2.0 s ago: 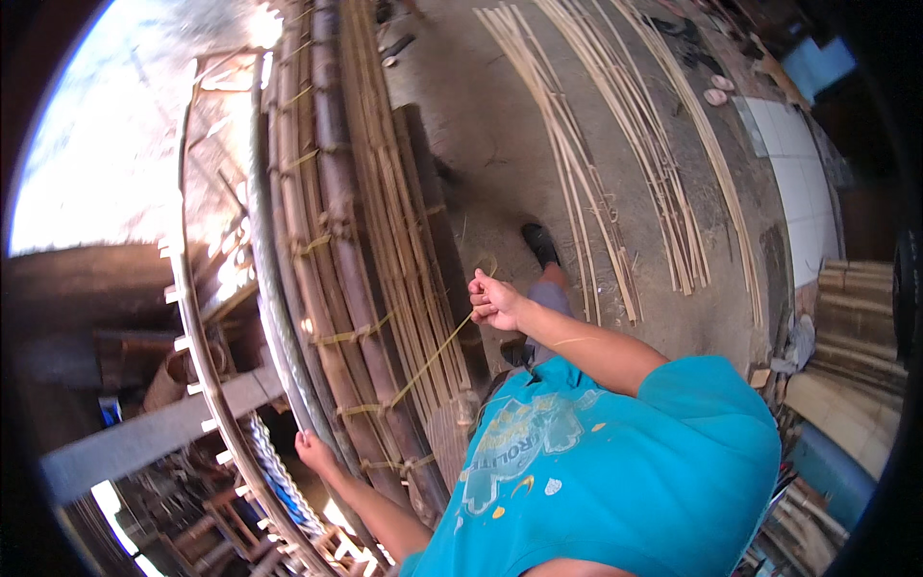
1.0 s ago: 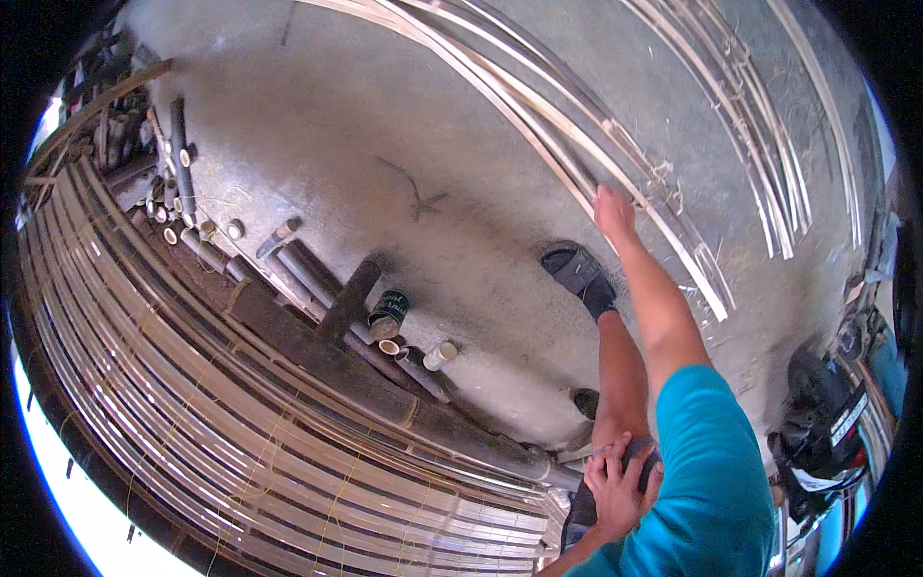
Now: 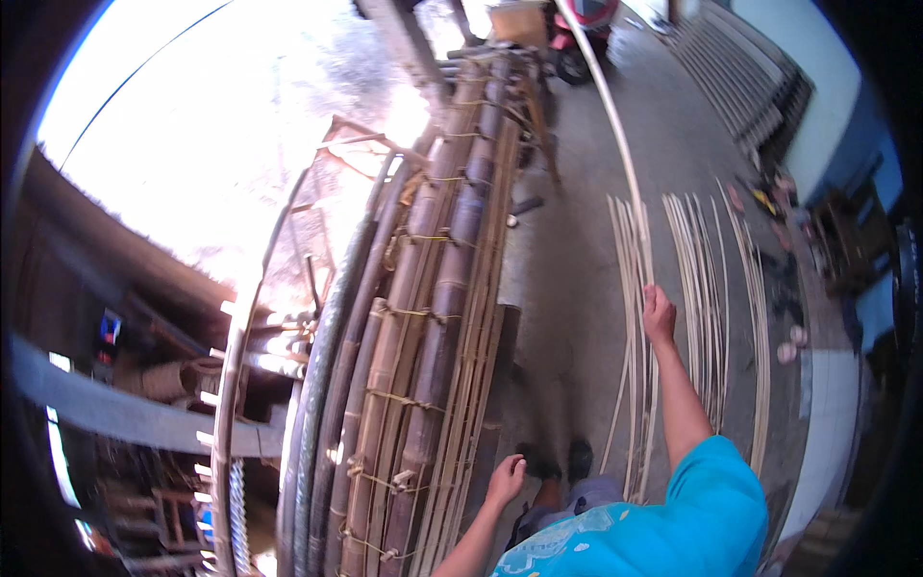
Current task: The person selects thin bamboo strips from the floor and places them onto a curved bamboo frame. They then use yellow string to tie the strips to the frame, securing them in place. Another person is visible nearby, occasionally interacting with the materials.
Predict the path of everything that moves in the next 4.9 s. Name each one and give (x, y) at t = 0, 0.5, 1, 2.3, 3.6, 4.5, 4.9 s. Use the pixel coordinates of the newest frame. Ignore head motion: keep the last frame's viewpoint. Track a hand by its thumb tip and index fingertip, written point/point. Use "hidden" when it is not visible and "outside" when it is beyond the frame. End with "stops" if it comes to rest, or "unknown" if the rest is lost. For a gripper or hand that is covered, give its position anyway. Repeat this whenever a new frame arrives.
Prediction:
thin bamboo strip: (643, 238) (437, 284) (362, 510) (447, 162) (467, 113) (467, 128) (471, 122)
left hand: (523, 462)/(520, 457) (422, 502)/(428, 499) (352, 576)/outside (468, 153)/(457, 152) (476, 105)/(465, 105) (483, 108)/(480, 110) (480, 97)/(480, 100)
right hand: (648, 287)/(644, 292) (431, 241)/(421, 247) (383, 405)/(383, 408) (585, 221)/(586, 232) (533, 102)/(536, 108) (471, 71)/(470, 79) (444, 61)/(457, 72)

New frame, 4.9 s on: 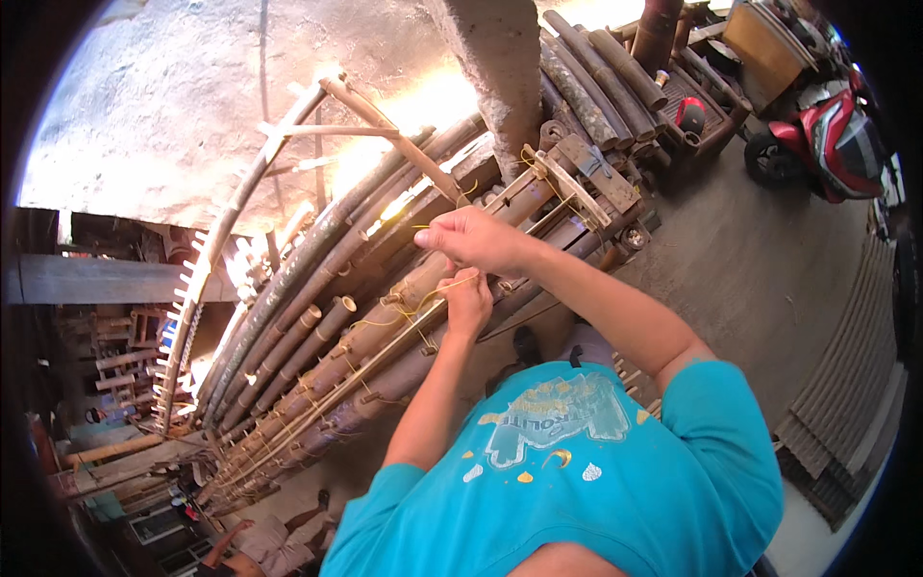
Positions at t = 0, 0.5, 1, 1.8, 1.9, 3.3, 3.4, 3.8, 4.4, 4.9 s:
thin bamboo strip: (407, 332) (414, 325) (422, 318) (437, 313) (437, 313) (367, 365) (367, 365) (367, 365) (346, 379) (355, 368)
yellow string: (437, 288) (482, 270) (515, 299) (573, 248) (574, 245) (564, 192) (572, 199) (574, 200) (405, 306) (428, 330)
left hand: (485, 268)/(487, 265) (492, 271)/(495, 266) (490, 271)/(492, 269) (568, 207)/(562, 198) (563, 201)/(557, 196) (527, 137)/(530, 140) (521, 146)/(521, 145) (401, 239)/(393, 233) (426, 317)/(421, 305) (413, 315)/(417, 316)
right hand: (415, 229)/(441, 250) (471, 278)/(482, 292) (529, 349)/(542, 357) (588, 288)/(586, 293) (587, 285)/(585, 289) (601, 283)/(618, 283) (602, 283)/(620, 282) (520, 352)/(516, 345) (364, 339)/(373, 340) (429, 390)/(448, 391)

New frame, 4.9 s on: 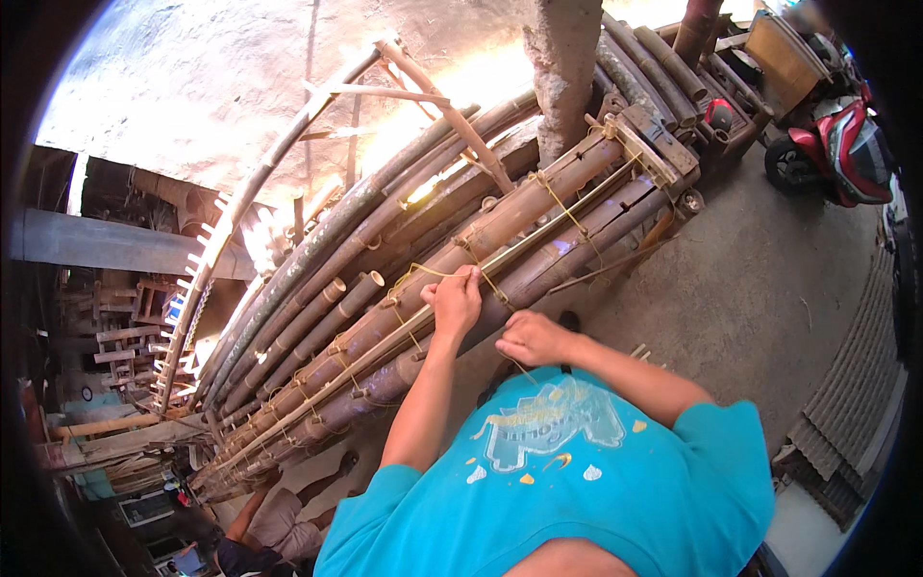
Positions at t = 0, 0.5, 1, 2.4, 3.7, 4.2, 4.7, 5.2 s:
thin bamboo strip: (404, 330) (346, 375) (338, 382) (319, 389) (335, 377) (332, 374) (333, 375) (322, 386)
yellow string: (490, 286) (488, 256) (319, 330) (338, 343) (329, 396) (273, 375) (323, 388) (279, 406)
left hand: (474, 269)/(476, 273) (425, 227)/(417, 221) (412, 320)/(413, 310) (363, 360)/(359, 351) (324, 391)/(322, 381) (315, 394)/(321, 387) (296, 336)/(302, 331) (297, 415)/(294, 409)
right hand: (495, 347)/(513, 351) (459, 388)/(460, 381) (341, 329)/(358, 326) (303, 381)/(312, 379) (328, 413)/(322, 417) (278, 412)/(293, 419) (330, 447)/(340, 446) (271, 433)/(273, 438)

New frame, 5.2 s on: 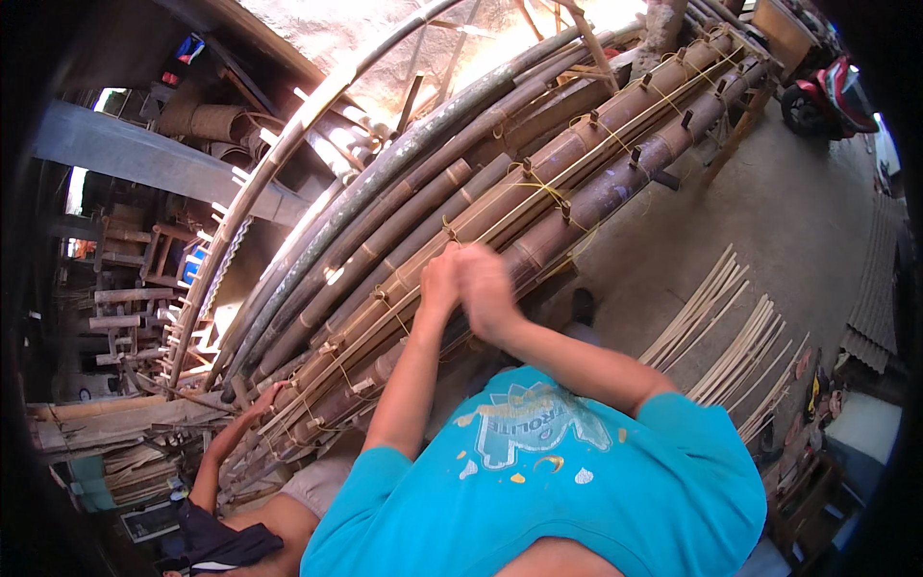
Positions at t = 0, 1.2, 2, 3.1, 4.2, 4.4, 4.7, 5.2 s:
thin bamboo strip: (516, 212) (476, 248) (472, 252) (430, 288) (399, 311) (399, 311) (401, 317) (388, 321)
yellow string: (453, 239) (410, 317) (409, 325) (332, 351) (361, 350) (316, 395) (307, 374) (308, 397)
left hand: (470, 263)/(459, 258) (386, 250)/(379, 246) (396, 307)/(403, 306) (358, 365)/(351, 357) (315, 316)/(316, 309) (304, 385)/(304, 377) (320, 394)/(318, 391) (310, 390)/(315, 387)
right hand: (467, 254)/(460, 272) (438, 367)/(436, 369) (401, 376)/(422, 378) (297, 399)/(308, 405) (362, 428)/(368, 421) (336, 431)/(336, 431) (273, 409)/(282, 401) (294, 432)/(311, 434)

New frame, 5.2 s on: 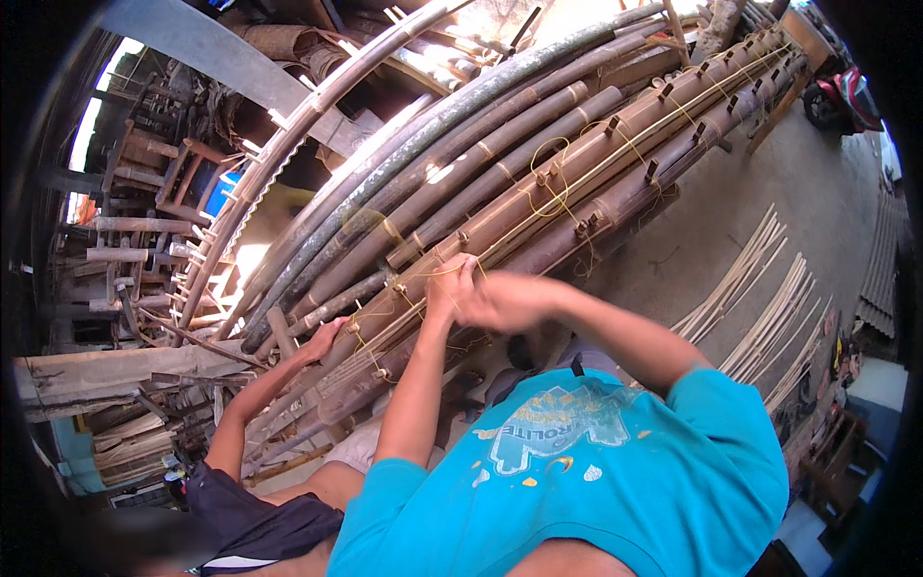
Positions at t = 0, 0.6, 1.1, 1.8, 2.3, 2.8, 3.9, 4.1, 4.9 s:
thin bamboo strip: (594, 170) (590, 179) (574, 192) (545, 211) (545, 211) (512, 229) (638, 109) stops
yellow string: (469, 267) (485, 253) (409, 288) (435, 319) (383, 357) (361, 337) (381, 351) (433, 361) hidden
left hand: (470, 259)/(470, 260) (425, 209)/(420, 203) (429, 308)/(421, 300) (405, 280)/(415, 282) (351, 279)/(354, 286) (377, 347)/(375, 339) (355, 278)/(359, 276) (372, 278)/(366, 270) (589, 342)/(591, 327)
right hand: (465, 305)/(488, 311) (489, 356)/(489, 346) (374, 325)/(379, 342) (437, 382)/(453, 382) (416, 429)/(403, 407) (324, 385)/(339, 381) (398, 394)/(421, 394) (483, 326)/(491, 342) (607, 398)/(607, 404)

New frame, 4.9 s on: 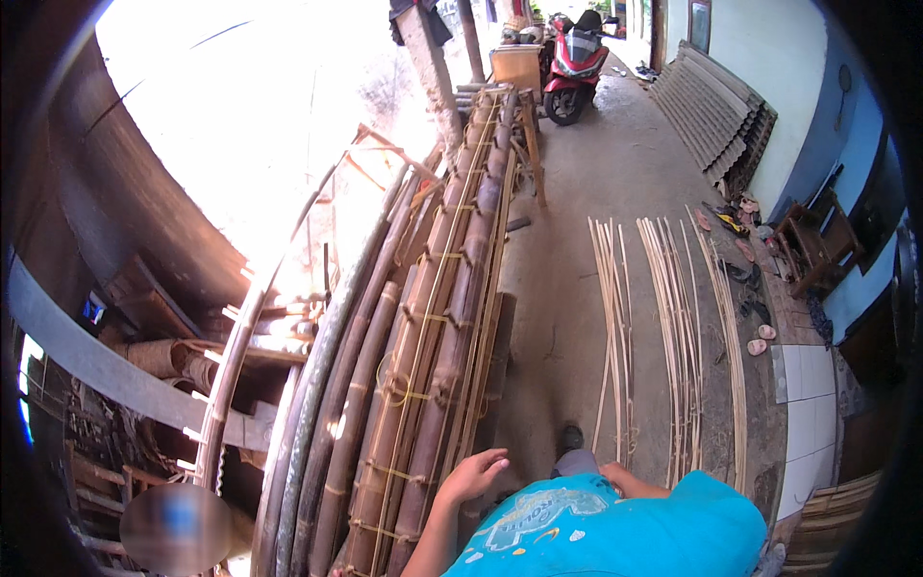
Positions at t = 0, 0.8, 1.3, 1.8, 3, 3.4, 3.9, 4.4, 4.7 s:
left hand: (507, 462)/(503, 451) (577, 351)/(566, 359) (519, 245)/(511, 239) (466, 224)/(452, 217) (463, 235)/(449, 242) (473, 237)/(463, 243) (583, 259)/(588, 264) (609, 221)/(611, 226) (606, 219)/(606, 219)
right hand: (595, 471)/(601, 474) (629, 386)/(631, 397) (615, 382)/(618, 389) (584, 299)/(588, 310) (493, 147)/(496, 144) (490, 151)/(491, 147) (486, 148)/(481, 145) stops

